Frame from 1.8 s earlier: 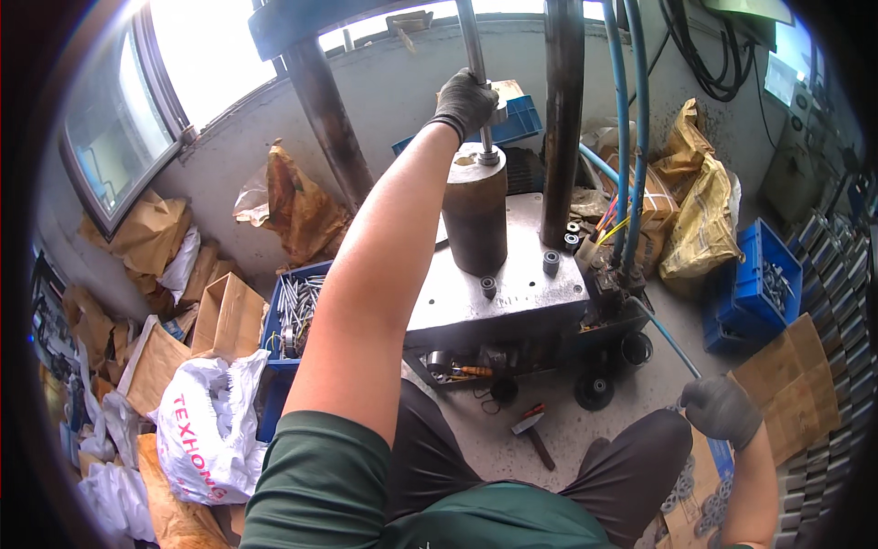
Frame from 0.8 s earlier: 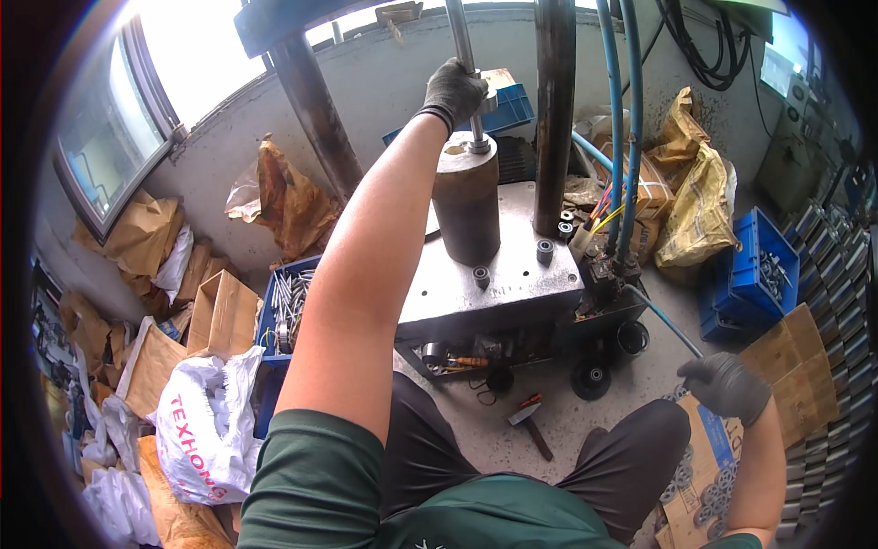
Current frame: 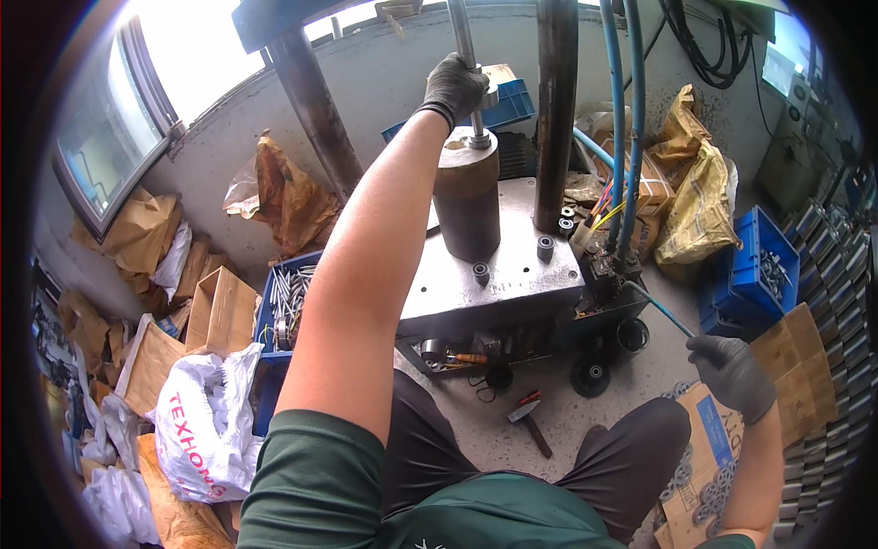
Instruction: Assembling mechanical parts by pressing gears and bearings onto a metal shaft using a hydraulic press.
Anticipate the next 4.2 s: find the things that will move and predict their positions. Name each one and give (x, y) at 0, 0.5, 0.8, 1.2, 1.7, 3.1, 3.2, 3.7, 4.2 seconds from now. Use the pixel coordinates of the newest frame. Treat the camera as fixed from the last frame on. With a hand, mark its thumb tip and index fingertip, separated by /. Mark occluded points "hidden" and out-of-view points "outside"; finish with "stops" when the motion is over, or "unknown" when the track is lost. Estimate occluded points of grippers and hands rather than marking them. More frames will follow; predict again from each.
blue press lever with ball knob: (667, 314) (680, 245) (682, 235) (685, 249) (682, 300) stops
steel shaft with fitted gear and bearings: (476, 110) (477, 110) (480, 97) (541, 238) (552, 326) (700, 439) (728, 481) hidden hidden
steel sleeve tube: (461, 30) (461, 30) (469, 19) (447, 167) (514, 273) (517, 266) stops
left hand: (484, 76)/(475, 72) (484, 77)/(474, 72) (507, 78)/(480, 74) (546, 220)/(539, 193) (534, 290)/(544, 295) (569, 387)/(584, 380) (577, 389)/(591, 383) (578, 416)/(597, 411) (562, 415)/(577, 408)
right hand: (701, 362)/(693, 349) (707, 152)/(707, 146) (704, 147)/(704, 142) (712, 172)/(711, 167) (724, 322)/(740, 294) (734, 462)/(712, 436) (749, 497)/(737, 477) unknown

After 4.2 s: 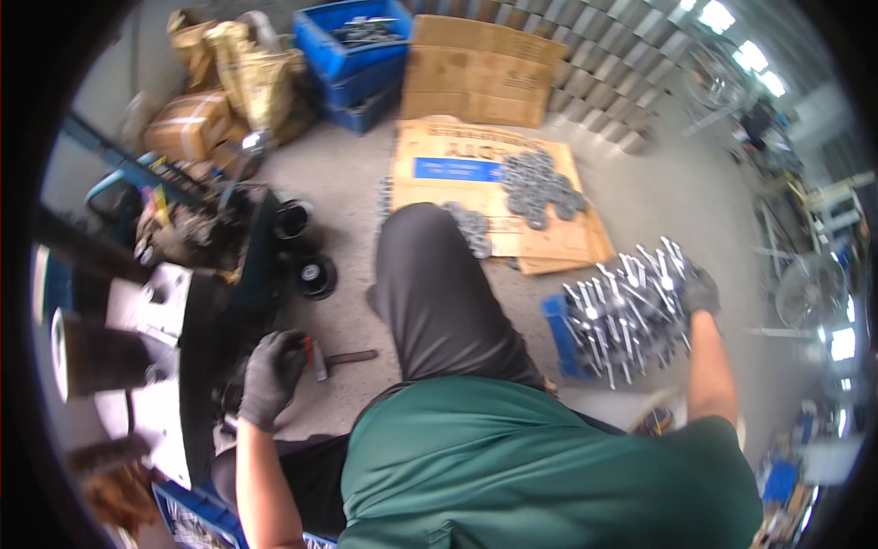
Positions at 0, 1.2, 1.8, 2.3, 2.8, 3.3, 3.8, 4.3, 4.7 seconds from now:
steel shaft: hidden hidden hidden (384, 506) (315, 533) (144, 479) (136, 417) (132, 389) (154, 345)
small ball bearing: (154, 288) (154, 288) (154, 288) (154, 288) (154, 288) (154, 288) (154, 288) (156, 286) (140, 303)
left hand: (302, 358)/(301, 339) (371, 480)/(371, 479) (384, 501)/(381, 500) (384, 503)/(379, 499) (309, 527)/(308, 525) (127, 486)/(121, 481) (150, 403)/(150, 405) (150, 384)/(148, 375) (169, 372)/(173, 358)
right hand: (687, 268)/(698, 269) (317, 185)/(316, 190) (334, 186)/(335, 184) (342, 183)/(344, 183) (308, 230)/(308, 224) (181, 282)/(175, 274) (175, 284)/(160, 276) (157, 285)/(156, 274) (143, 285)/(137, 286)

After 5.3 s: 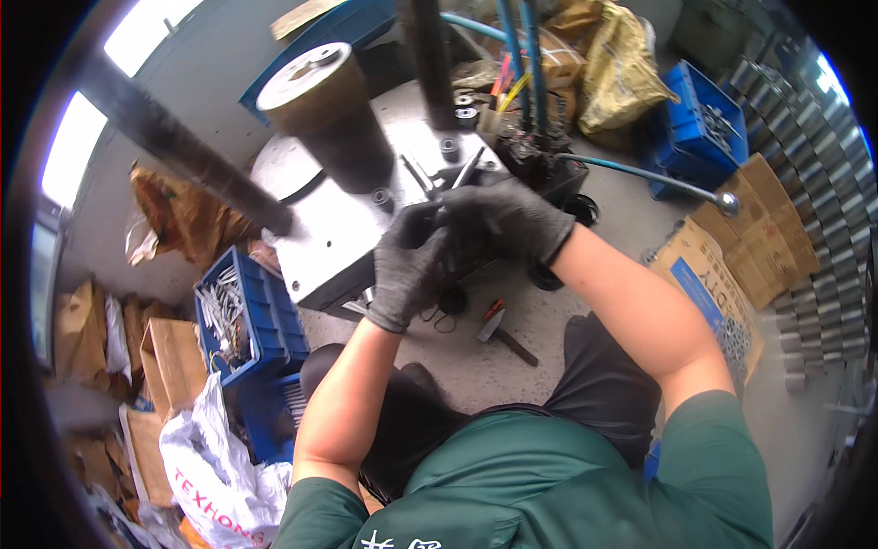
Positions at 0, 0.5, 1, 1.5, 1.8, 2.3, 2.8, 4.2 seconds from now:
steel shaft: (460, 178) (606, 221) (683, 364) (676, 364) (671, 363) (682, 358) (663, 261) (385, 237)
grey spoked gear: hidden hidden (669, 362) (669, 362) (663, 359) hidden hidden (356, 285)
left hand: (447, 230)/(439, 208) (331, 195)/(329, 193) (340, 202)/(325, 194) (318, 196)/(305, 196) (315, 203)/(302, 200) (341, 203)/(331, 198) (282, 195)/(284, 191) (320, 222)/(318, 218)
right hand: (447, 189)/(439, 196) (587, 239)/(586, 235) (698, 348)/(694, 357) (678, 349)/(673, 354) (657, 356)/(664, 357) (663, 334)/(671, 319) (683, 284)/(689, 271) (363, 273)/(365, 258)

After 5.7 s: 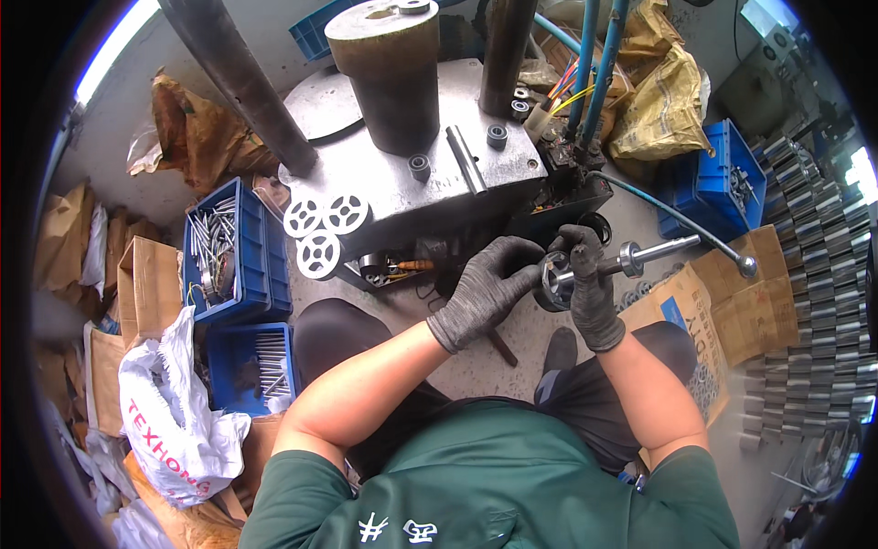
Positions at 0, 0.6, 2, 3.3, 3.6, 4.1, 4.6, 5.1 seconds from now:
blue press lever with ball knob: (679, 215) (679, 215) (679, 215) (679, 215) (679, 215) (679, 215) (659, 206) (647, 235)
steel sleeve tube: (465, 159) (465, 159) (465, 159) outside outside outside outside outside
steel shaft: (624, 261) (605, 247) (492, 238) outside outside outside outside outside
small ball bearing: (631, 259) (609, 247) (485, 212) outside outside outside outside hidden
grey spoked gear: (554, 280) (552, 279) (510, 283) (349, 28) (377, 8) (383, 7) (394, 2) (394, 4)
left hand: (538, 271)/(538, 251) (538, 288)/(546, 258) (508, 247)/(514, 255) (350, 5)/(342, 4) outside outside outside outside
right hand: (575, 247)/(561, 233) (561, 243)/(554, 232) (535, 274)/(531, 260) (477, 311)/(488, 289) (475, 319)/(488, 296) (509, 324)/(513, 298) (699, 263)/(692, 236) (661, 325)/(665, 314)

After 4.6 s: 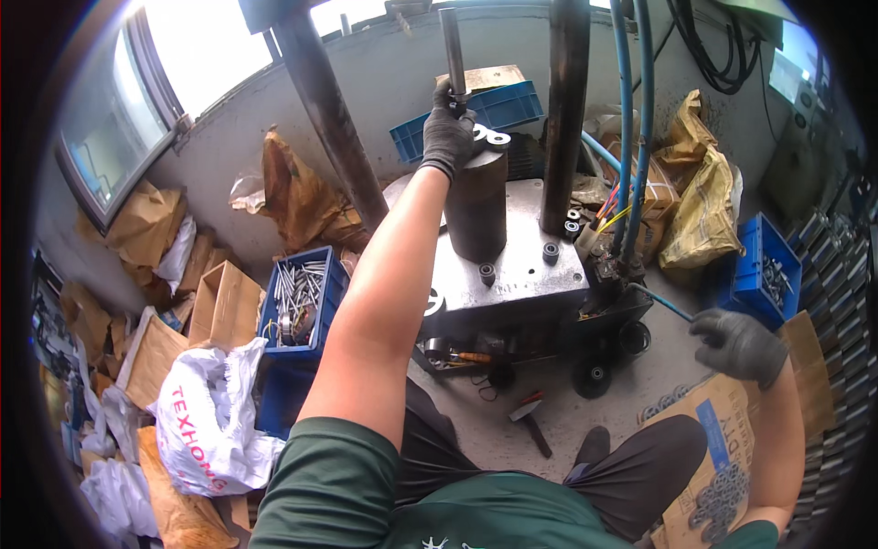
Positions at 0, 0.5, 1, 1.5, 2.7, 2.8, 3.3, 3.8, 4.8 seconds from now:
blue press lever with ball knob: (675, 309) (667, 336) (666, 334) (663, 333) (664, 333) (663, 332) (689, 256) (668, 340) (667, 332)
steel sleeve tube: (453, 51) (457, 47) (460, 48) (459, 51) (462, 56) (462, 56) (462, 62) (460, 68) (459, 74)
left hand: (469, 115)/(452, 83) (467, 90)/(461, 92) (471, 93)/(462, 89) (474, 105)/(457, 91) (477, 113)/(459, 94) (477, 114)/(459, 96) (487, 118)/(466, 100) (454, 97)/(460, 97) (452, 106)/(464, 102)
right hand: (702, 353)/(698, 331) (671, 412)/(677, 403) (672, 401)/(679, 398) (672, 398)/(680, 396) (686, 394)/(683, 386) (688, 394)/(684, 381) (729, 176)/(728, 168) (683, 407)/(679, 397) (689, 395)/(685, 386)

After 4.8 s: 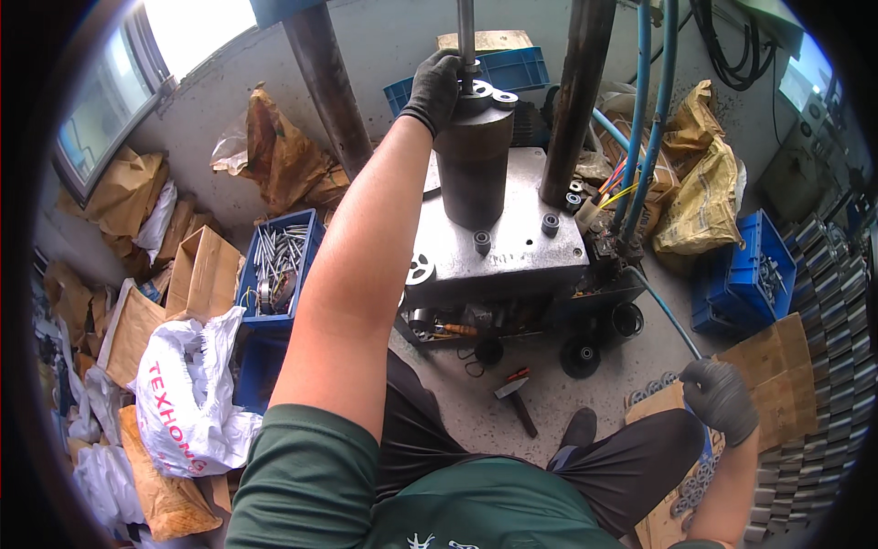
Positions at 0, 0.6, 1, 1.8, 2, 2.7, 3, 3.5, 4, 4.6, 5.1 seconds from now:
blue press lever with ball knob: (672, 318) (676, 310) (673, 313) (695, 262) (695, 234) (700, 252) (687, 285) (678, 299) stops
steel sleeve tube: (466, 30) (468, 33) (465, 34) (461, 34) (463, 23) (460, 66) (429, 182) (437, 237) (431, 248) (410, 253) (407, 252)
steel shaft: (468, 77) (470, 77) (466, 79) (463, 79) (467, 73) (495, 94) (509, 268) (507, 301) (506, 295) (505, 275) (509, 274)
small ball bearing: hidden hidden hidden hidden hidden hidden (478, 222) (477, 264) (465, 266) (459, 261) (460, 259)
grey spoked gear: (475, 93) (478, 92) (476, 93) (473, 94) (474, 93) (505, 99) (497, 258) (499, 289) (496, 287) (490, 268) (495, 267)
thick steel spacer ring: (505, 97) (505, 97) (505, 97) (505, 97) (505, 97) (485, 215) (474, 275) (466, 296) (457, 302) (476, 278) (490, 278)
left hand: (458, 59)/(471, 57) (461, 61)/(474, 59) (455, 63)/(472, 61) (460, 63)/(470, 62) (472, 59)/(475, 61) (505, 99)/(501, 75) (454, 213)/(489, 211) (460, 257)/(493, 252) (453, 265)/(492, 261) (440, 253)/(484, 247) (438, 255)/(477, 248)
right hand: (691, 387)/(686, 376) (700, 372)/(694, 358) (696, 381)/(689, 369) (754, 212)/(754, 203) (734, 155)/(734, 148) (742, 196)/(744, 189) (731, 269)/(733, 256) (558, 334)/(559, 304) (498, 357)/(505, 347) (492, 312)/(495, 301) (496, 308)/(503, 301)

